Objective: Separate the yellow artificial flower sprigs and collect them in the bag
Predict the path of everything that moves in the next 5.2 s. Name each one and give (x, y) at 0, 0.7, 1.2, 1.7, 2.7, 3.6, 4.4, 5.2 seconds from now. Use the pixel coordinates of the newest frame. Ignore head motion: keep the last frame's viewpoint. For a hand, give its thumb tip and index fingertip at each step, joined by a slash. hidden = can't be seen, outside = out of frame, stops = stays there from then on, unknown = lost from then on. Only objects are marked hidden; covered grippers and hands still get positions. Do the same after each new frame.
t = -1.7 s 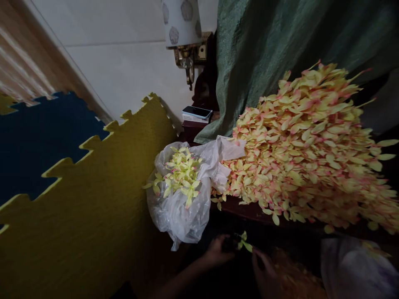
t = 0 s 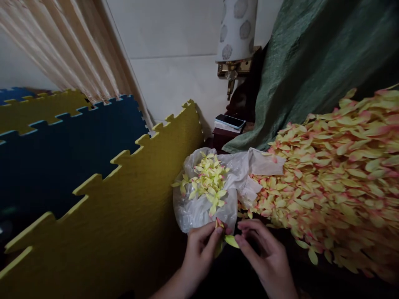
bunch of yellow artificial flower sprigs: (226, 236) (228, 238) (230, 235) (234, 232) (235, 242) (233, 245) (235, 245) (237, 243)
left hand: (225, 228)/(232, 236) (229, 241)/(234, 254) (229, 238)/(232, 251) (236, 236)/(240, 239) (240, 230)/(245, 225) (232, 231)/(229, 228) (236, 230)/(239, 231) (241, 232)/(241, 228)
right hand: (237, 235)/(239, 227) (232, 236)/(231, 238) (233, 232)/(226, 227) (240, 229)/(233, 225) (243, 223)/(237, 217) (233, 234)/(235, 235) (236, 234)/(238, 234) (240, 232)/(239, 238)

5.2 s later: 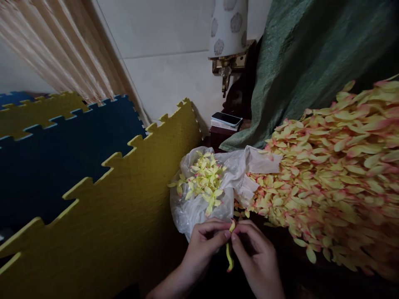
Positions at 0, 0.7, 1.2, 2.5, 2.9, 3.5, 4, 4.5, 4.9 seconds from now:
bunch of yellow artificial flower sprigs: (229, 245) (221, 229) (201, 207) (196, 201) (178, 198) (209, 213) (215, 220) (215, 227) (213, 227)
yellow artificial flower sprig: hidden hidden (228, 210) (225, 205) (237, 185) hidden hidden hidden hidden
left hand: (234, 233)/(234, 229) (220, 215)/(221, 217) (189, 204)/(192, 202) (186, 198)/(187, 200) (172, 194)/(173, 198) (205, 202)/(208, 197) (212, 211)/(214, 204) (213, 216)/(210, 216) (214, 216)/(215, 216)
right hand: (232, 233)/(231, 239) (231, 226)/(228, 227) (235, 214)/(231, 210) (223, 205)/(225, 204) (242, 189)/(245, 190) (203, 207)/(209, 203) (212, 209)/(210, 207) (215, 213)/(214, 211) (218, 221)/(217, 218)

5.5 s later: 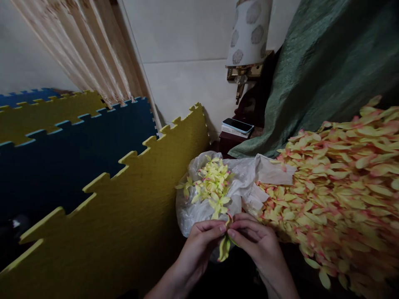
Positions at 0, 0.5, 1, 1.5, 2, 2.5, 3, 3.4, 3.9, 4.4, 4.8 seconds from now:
bunch of yellow artificial flower sprigs: (225, 240) (224, 237) (223, 236) (225, 236) (224, 221) (190, 197) (200, 204) (222, 226) (222, 234) (215, 213) (207, 205)
yellow artificial flower sprig: hidden hidden hidden hidden (233, 220) (248, 212) hidden hidden hidden hidden hidden
left hand: (227, 227)/(226, 225) (227, 226)/(227, 225) (230, 227)/(229, 224) (231, 224)/(232, 221) (224, 215)/(225, 214) (186, 193)/(186, 192) (199, 197)/(200, 198) (224, 218)/(220, 220) (226, 225)/(220, 227) (214, 208)/(213, 214) (205, 196)/(203, 199)
right hand: (229, 231)/(230, 230) (232, 230)/(230, 231) (232, 229)/(227, 232) (232, 229)/(229, 230) (233, 224)/(232, 223) (250, 207)/(252, 211) (225, 185)/(227, 180) (214, 219)/(220, 213) (221, 221)/(225, 222) (235, 209)/(236, 208) (242, 205)/(244, 201)

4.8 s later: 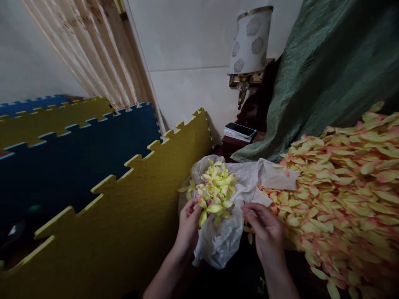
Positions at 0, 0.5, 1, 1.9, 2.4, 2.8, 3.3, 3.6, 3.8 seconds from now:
bunch of yellow artificial flower sprigs: (208, 209) (216, 218) (216, 222) (214, 202) (218, 201) (205, 192) (204, 197) (200, 200) (200, 205)
yellow artificial flower sprig: hidden hidden hidden (235, 218) (231, 226) (221, 255) (228, 190) (224, 189) (224, 190)
left hand: (207, 200)/(205, 203) (221, 211)/(217, 209) (222, 215)/(217, 215) (213, 193)/(211, 194) (220, 190)/(219, 192) (207, 185)/(204, 189) (202, 191)/(202, 192) (200, 192)/(202, 194) (201, 197)/(202, 198)
right hand: (244, 209)/(245, 205) (220, 217)/(219, 213) (221, 222)/(212, 223) (240, 222)/(237, 219) (240, 235)/(234, 229) (233, 263)/(226, 257) (233, 193)/(235, 190) (226, 187)/(230, 185) (224, 184)/(229, 182)

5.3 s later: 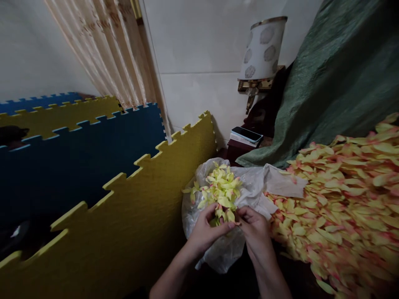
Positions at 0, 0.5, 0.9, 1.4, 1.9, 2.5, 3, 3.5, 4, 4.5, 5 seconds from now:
bunch of yellow artificial flower sprigs: (223, 215) (211, 212) (206, 197) (205, 200) (227, 236) (212, 215) (192, 205) (203, 206) (210, 223) (198, 202) (192, 201)
yellow artificial flower sprig: hidden (231, 210) (240, 188) hidden hidden hidden hidden hidden hidden hidden hidden
yellow artificial flower sprig: hidden hidden hidden hidden hidden (233, 215) (258, 199) hidden hidden hidden hidden
left hand: (237, 227)/(230, 215) (215, 206)/(211, 211) (207, 188)/(205, 193) (203, 192)/(208, 194) (229, 228)/(230, 233) (211, 212)/(216, 214) (191, 198)/(194, 196) (201, 198)/(207, 202) (214, 214)/(212, 217) (192, 199)/(197, 201) (192, 195)/(198, 198)
right hand: (228, 215)/(235, 220) (236, 214)/(244, 225) (236, 191)/(239, 196) (239, 203)/(238, 202) (221, 226)/(223, 223) (243, 213)/(243, 211) (261, 201)/(264, 201) (224, 181)/(222, 179) (209, 215)/(211, 214) (233, 193)/(235, 193) (216, 174)/(221, 168)

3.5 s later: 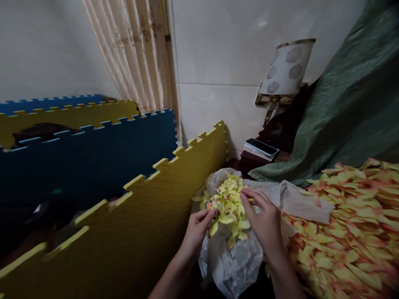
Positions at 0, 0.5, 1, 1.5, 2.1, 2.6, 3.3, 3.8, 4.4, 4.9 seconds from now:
bunch of yellow artificial flower sprigs: (218, 218) (227, 239) (213, 213) (207, 212) (220, 232) (206, 207) (226, 219) (231, 238) (217, 206) (214, 210)
yellow artificial flower sprig: hidden hidden hidden hidden hidden hidden hidden hidden (246, 205) (258, 192)
left hand: (218, 210)/(222, 215) (231, 230)/(228, 232) (207, 209)/(211, 212) (209, 206)/(213, 209) (219, 224)/(221, 227) (198, 201)/(199, 204) (229, 217)/(229, 219) (231, 230)/(234, 228) (217, 207)/(215, 211) (211, 205)/(214, 204)
right hand: (243, 195)/(239, 192) (225, 230)/(227, 229) (254, 209)/(255, 209) (235, 186)/(239, 181) (218, 222)/(220, 219) (255, 198)/(261, 196) (224, 218)/(229, 215) (230, 223)/(229, 223) (255, 212)/(254, 212) (258, 179)/(260, 177)

